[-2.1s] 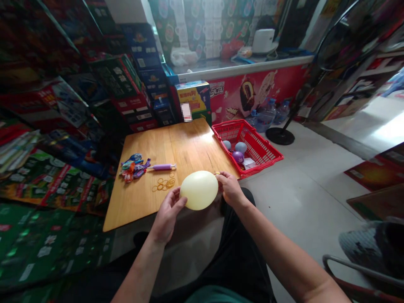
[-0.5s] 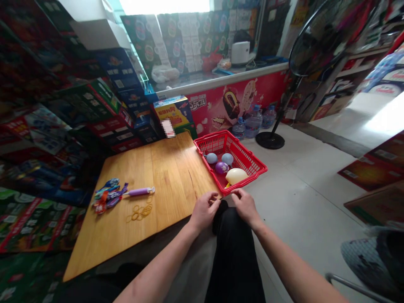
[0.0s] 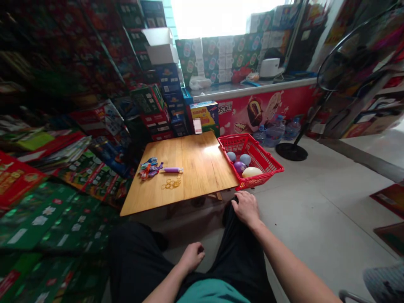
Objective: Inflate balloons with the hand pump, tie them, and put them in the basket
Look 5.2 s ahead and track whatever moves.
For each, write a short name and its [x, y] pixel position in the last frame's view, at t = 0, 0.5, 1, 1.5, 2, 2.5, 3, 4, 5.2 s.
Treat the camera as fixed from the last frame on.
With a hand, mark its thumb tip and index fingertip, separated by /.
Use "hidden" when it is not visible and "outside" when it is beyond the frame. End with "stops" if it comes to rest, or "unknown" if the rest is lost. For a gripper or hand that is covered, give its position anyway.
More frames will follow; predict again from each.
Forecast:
orange balloon with white print: [145, 173] [145, 173] [145, 173] [145, 173] [145, 167] [163, 172] [168, 173] [165, 168] [157, 173]
right hand: [234, 200]/[234, 195] [220, 211]/[221, 200] [207, 214]/[206, 210] [182, 176]/[182, 177] [176, 164]/[175, 165] [167, 169]/[168, 165] [171, 169]/[172, 170] [177, 161]/[180, 165] [158, 175]/[158, 175]

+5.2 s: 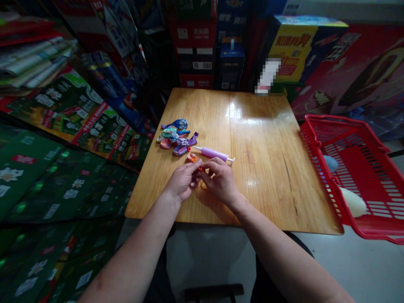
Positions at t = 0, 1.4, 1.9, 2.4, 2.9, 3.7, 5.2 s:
orange balloon with white print: [194, 161] [185, 153] [188, 153] [187, 155] [187, 155] [190, 155] [192, 156]
purple hand pump: [214, 154] [221, 168] [220, 168] [217, 168] [214, 168] [215, 167] [217, 166]
left hand: [203, 159]/[202, 167] [196, 154]/[193, 152] [199, 156]/[196, 154] [199, 156]/[195, 155] [198, 157]/[194, 156] [200, 158]/[196, 156] [200, 160]/[197, 157]
right hand: [200, 171]/[199, 170] [233, 175]/[233, 173] [231, 175]/[231, 172] [228, 174]/[225, 173] [225, 174]/[224, 178] [226, 176]/[226, 173] [227, 172]/[226, 171]

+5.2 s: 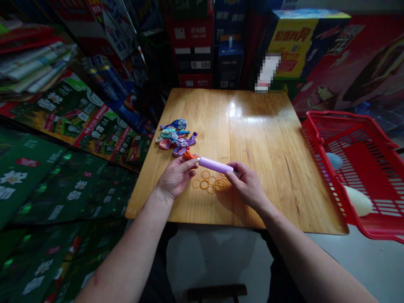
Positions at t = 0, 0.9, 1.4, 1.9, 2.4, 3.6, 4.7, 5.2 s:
orange balloon with white print: [189, 156] [191, 157] [189, 157] [169, 146] [174, 151] stops
purple hand pump: [215, 166] [216, 165] [213, 164] [197, 151] [209, 154] [215, 159] stops
left hand: [198, 160]/[195, 157] [202, 163]/[197, 160] [199, 156]/[195, 156] [181, 146]/[180, 144] [191, 149]/[190, 145] [196, 155]/[195, 154] [194, 154]/[197, 150] [195, 155]/[198, 151]
right hand: [225, 172]/[225, 170] [227, 173]/[226, 168] [223, 173]/[225, 165] [251, 154]/[248, 158] [250, 155]/[243, 161] [239, 161]/[238, 159] stops

